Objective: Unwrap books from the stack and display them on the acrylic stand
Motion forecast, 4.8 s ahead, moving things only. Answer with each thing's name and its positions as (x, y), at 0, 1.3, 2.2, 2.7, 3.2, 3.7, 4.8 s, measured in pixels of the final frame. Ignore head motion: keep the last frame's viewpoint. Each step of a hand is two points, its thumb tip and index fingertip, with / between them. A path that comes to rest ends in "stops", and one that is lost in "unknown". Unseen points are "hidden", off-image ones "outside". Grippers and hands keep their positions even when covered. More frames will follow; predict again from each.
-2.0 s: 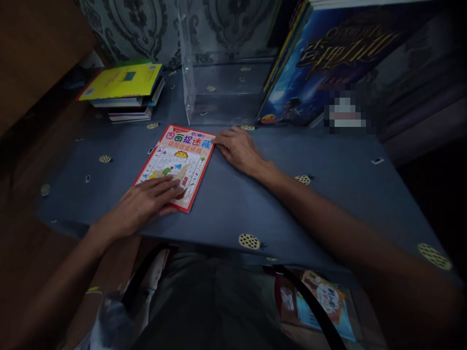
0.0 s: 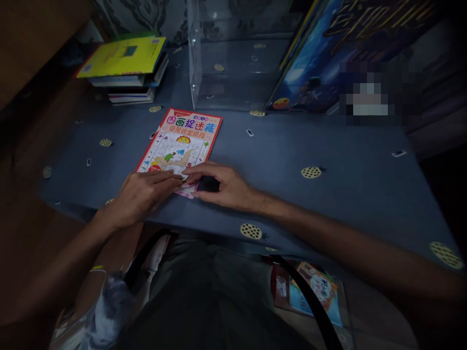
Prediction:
left hand: (174, 188)/(184, 186) (181, 191)/(186, 191) (181, 185)/(189, 187) (207, 131)/(223, 123) (201, 129)/(214, 122) (165, 125)/(170, 119) (170, 120)/(170, 116)
right hand: (193, 191)/(181, 176) (191, 185)/(181, 180) (189, 207)/(193, 210) (191, 210)/(197, 212) (199, 192)/(189, 196) (214, 134)/(211, 124) (215, 146)/(213, 128)

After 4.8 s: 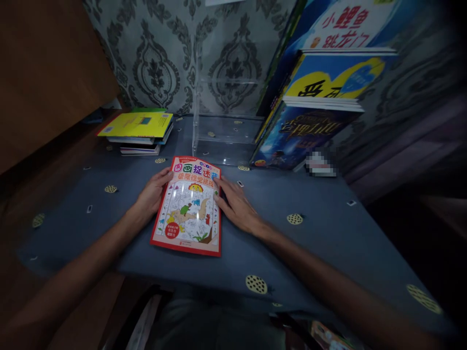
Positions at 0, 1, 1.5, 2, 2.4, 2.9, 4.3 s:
red-bordered picture book: (190, 203) (214, 210) (200, 211) (198, 216) (200, 216) (199, 217) (201, 200)
left hand: (177, 173)/(176, 170) (200, 175)/(199, 174) (189, 173)/(193, 168) (211, 188)/(209, 176) (211, 188)/(209, 176) (195, 174)/(200, 170) (187, 171)/(190, 154)
right hand: (214, 196)/(211, 180) (244, 177)/(247, 167) (232, 185)/(240, 172) (239, 187)/(239, 173) (242, 186)/(237, 185) (240, 187)/(237, 188) (230, 179)/(225, 170)

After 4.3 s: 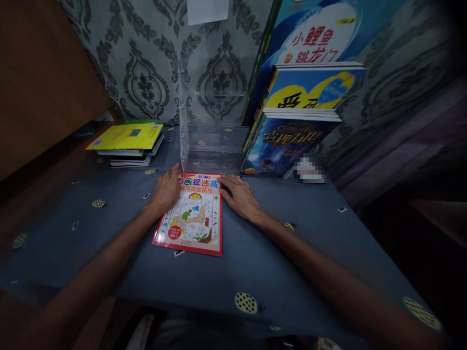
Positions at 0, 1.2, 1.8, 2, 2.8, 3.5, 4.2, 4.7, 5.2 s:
red-bordered picture book: (191, 211) (196, 207) (193, 210) (193, 209) (192, 207) (200, 186) (205, 190) (202, 182) (207, 179)
left hand: (177, 182)/(180, 164) (222, 244)/(221, 200) (190, 196)/(191, 187) (178, 190)/(179, 182) (179, 190)/(179, 186) (174, 165)/(184, 168) (190, 191)/(187, 185) (178, 193)/(181, 182) (187, 187)/(192, 174)
right hand: (220, 189)/(215, 180) (210, 205)/(213, 179) (210, 262)/(214, 214) (209, 259)/(214, 213) (212, 251)/(214, 213) (231, 192)/(237, 188) (239, 196)/(246, 186) (239, 185)/(234, 178) (239, 177)/(232, 170)

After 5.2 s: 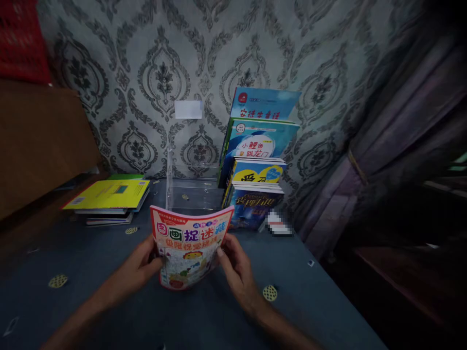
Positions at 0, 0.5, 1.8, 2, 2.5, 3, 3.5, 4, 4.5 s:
red-bordered picture book: (190, 248) (190, 233) (194, 92) (194, 94) (183, 108) (196, 125) stops
left hand: (171, 259)/(175, 240) (172, 246)/(172, 228) (179, 115)/(177, 92) (177, 119)/(176, 95) (174, 128)/(177, 115) (180, 138)/(181, 123) (181, 136)/(181, 127) (179, 134)/(182, 126) (180, 138)/(181, 136)
right hand: (218, 246)/(211, 236) (210, 236)/(211, 231) (214, 107)/(217, 95) (215, 107)/(216, 99) (207, 115)/(206, 108) (212, 119)/(210, 102) (210, 101)/(208, 88) (205, 103)/(205, 101) (209, 102)/(210, 108)

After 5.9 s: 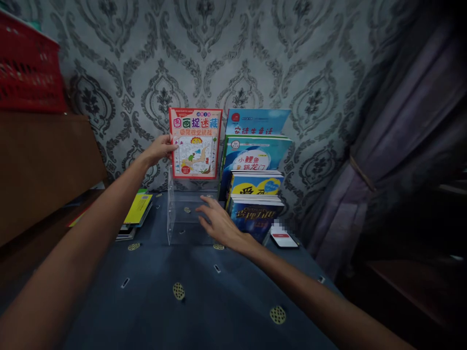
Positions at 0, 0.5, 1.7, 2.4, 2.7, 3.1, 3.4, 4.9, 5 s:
yellow book with red spine: (135, 208) (135, 208) (135, 208) (135, 208) (135, 208) (110, 218) (109, 222) outside outside
left hand: (181, 149)/(183, 143) (180, 152)/(182, 148) (178, 154)/(179, 151) (160, 149)/(160, 152) unknown
right hand: (200, 217)/(195, 213) (205, 240)/(198, 236) (208, 270)/(201, 265) (206, 279)/(198, 279) (205, 287)/(197, 287) (206, 289)/(196, 288) (205, 290)/(196, 288) (199, 305)/(190, 294) (198, 306)/(189, 292)

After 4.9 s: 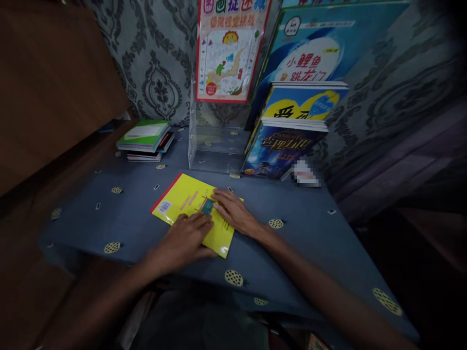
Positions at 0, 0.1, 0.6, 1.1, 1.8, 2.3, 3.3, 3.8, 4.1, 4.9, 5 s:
yellow book with red spine: (199, 212) (200, 212) (204, 211) (190, 210) (187, 204) (191, 205) (200, 210) (202, 207) (204, 205) (212, 205) (212, 205)
left hand: (212, 243)/(216, 225) (204, 224)/(205, 211) (189, 192)/(192, 185) (174, 233)/(176, 220) (166, 233)/(170, 222) (166, 231)/(171, 218) (176, 181)/(182, 181) (177, 184)/(186, 180) (177, 185)/(186, 179) (237, 207)/(243, 211) (237, 206)/(241, 209)
right hand: (214, 205)/(208, 199) (213, 207)/(207, 199) (214, 207)/(207, 199) (197, 211)/(188, 205) (151, 222)/(149, 210) (165, 203)/(163, 192) (182, 184)/(179, 181) (204, 197)/(199, 191) (233, 205)/(224, 201) (249, 200)/(241, 197) (249, 199)/(241, 197)

